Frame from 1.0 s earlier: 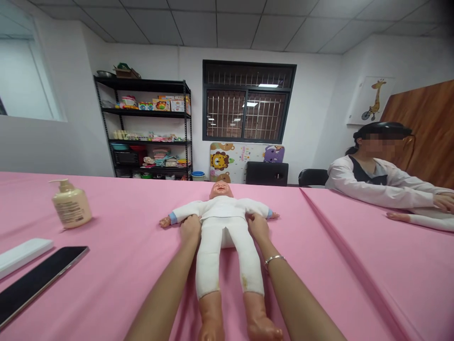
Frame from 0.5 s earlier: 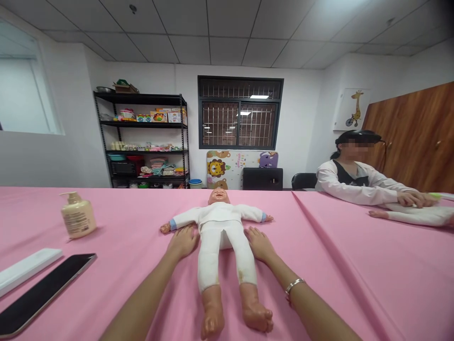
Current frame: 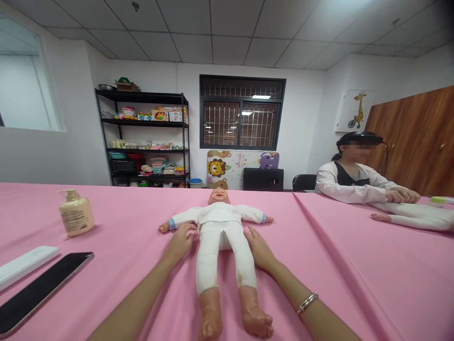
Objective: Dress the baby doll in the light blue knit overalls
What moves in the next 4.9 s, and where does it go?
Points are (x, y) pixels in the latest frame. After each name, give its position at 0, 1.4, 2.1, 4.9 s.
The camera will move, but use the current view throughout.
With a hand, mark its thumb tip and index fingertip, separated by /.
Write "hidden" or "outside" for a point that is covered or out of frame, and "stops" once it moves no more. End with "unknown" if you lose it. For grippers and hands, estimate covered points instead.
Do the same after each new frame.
left hand: (192, 235)/(198, 231) (198, 232)/(202, 229) (213, 237)/(211, 229) (210, 281)/(220, 274)

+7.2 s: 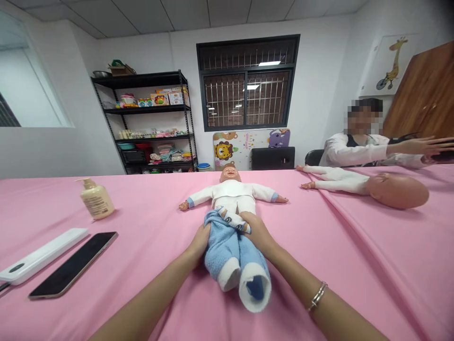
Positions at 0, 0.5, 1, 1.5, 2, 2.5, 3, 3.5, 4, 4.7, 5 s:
light blue knit overalls: (234, 254) (227, 244) (234, 249) (230, 243) (235, 261) (237, 267) (242, 268) (242, 259) (236, 234) (240, 241) (240, 240)
right hand: (241, 229)/(236, 223) (234, 230)/(225, 210) (238, 225)/(233, 226) (238, 213)/(238, 210) (240, 221)/(249, 207) unknown

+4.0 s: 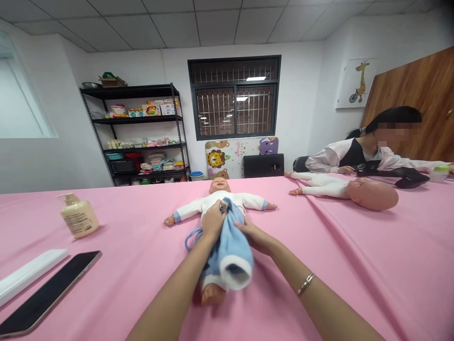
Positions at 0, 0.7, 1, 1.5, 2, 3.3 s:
baby doll in white top with blue cuffs: (224, 208) (223, 214) (225, 215) (225, 215) (222, 220) (225, 223)
left hand: (226, 206)/(225, 208) (233, 219)/(232, 218) (226, 211)/(225, 210) (216, 224)/(209, 218) (204, 218)/(204, 218) (205, 221)/(204, 222)
right hand: (236, 221)/(229, 212) (240, 218)/(239, 216) (242, 220)/(239, 224) (254, 224)/(247, 219) (230, 229)/(229, 224) (248, 208)/(246, 209)

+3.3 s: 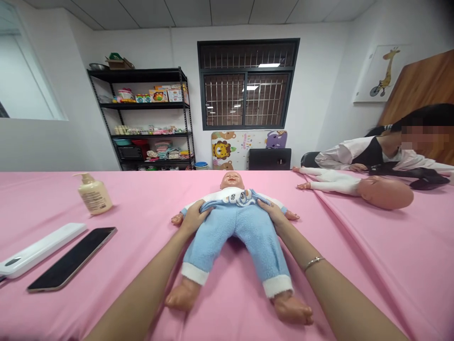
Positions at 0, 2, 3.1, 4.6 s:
baby doll in white top with blue cuffs: (233, 210) (235, 215) (237, 216) (237, 219)
light blue knit overalls: (235, 229) (242, 240) (245, 243) (241, 252)
left hand: (213, 207)/(211, 208) (206, 216)/(205, 212) (211, 200)/(212, 202) (224, 213)/(223, 198)
right hand: (256, 198)/(253, 199) (261, 196)/(259, 197) (260, 201)/(258, 202) (187, 197)/(184, 189)

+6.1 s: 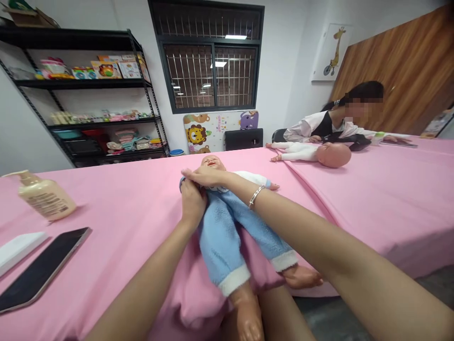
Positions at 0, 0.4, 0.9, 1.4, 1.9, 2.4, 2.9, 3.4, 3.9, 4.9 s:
baby doll in white top with blue cuffs: (223, 196) (218, 191) (215, 194) (220, 190) (220, 190) (220, 190) (218, 189) (220, 188) (219, 192) (210, 193)
light blue knit overalls: (228, 222) (229, 218) (225, 217) (229, 219) (220, 215) (224, 217) (229, 218) (229, 219) (230, 221) (220, 220)
left hand: (201, 188)/(196, 171) (200, 193)/(200, 191) (154, 194)/(148, 190) (201, 190)/(199, 196) (197, 182)/(197, 181) unknown
right hand: (182, 172)/(197, 185) (188, 172)/(191, 174) (194, 171)/(199, 175) (239, 181)/(238, 184) (242, 188)/(240, 185) (246, 181)/(242, 185) (256, 173)/(257, 172) (251, 183)/(239, 173) (242, 180)/(237, 177) (224, 169)/(224, 170)

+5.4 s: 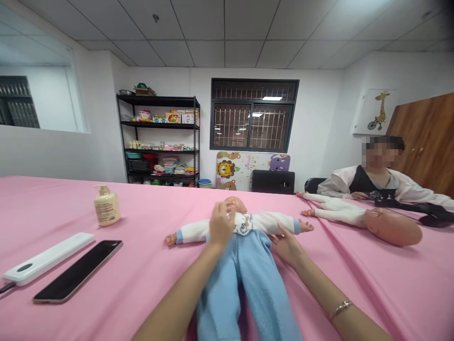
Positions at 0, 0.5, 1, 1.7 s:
left hand: (236, 210)/(232, 209) (227, 218)/(224, 227) (213, 241)/(209, 243) (214, 232)/(216, 231)

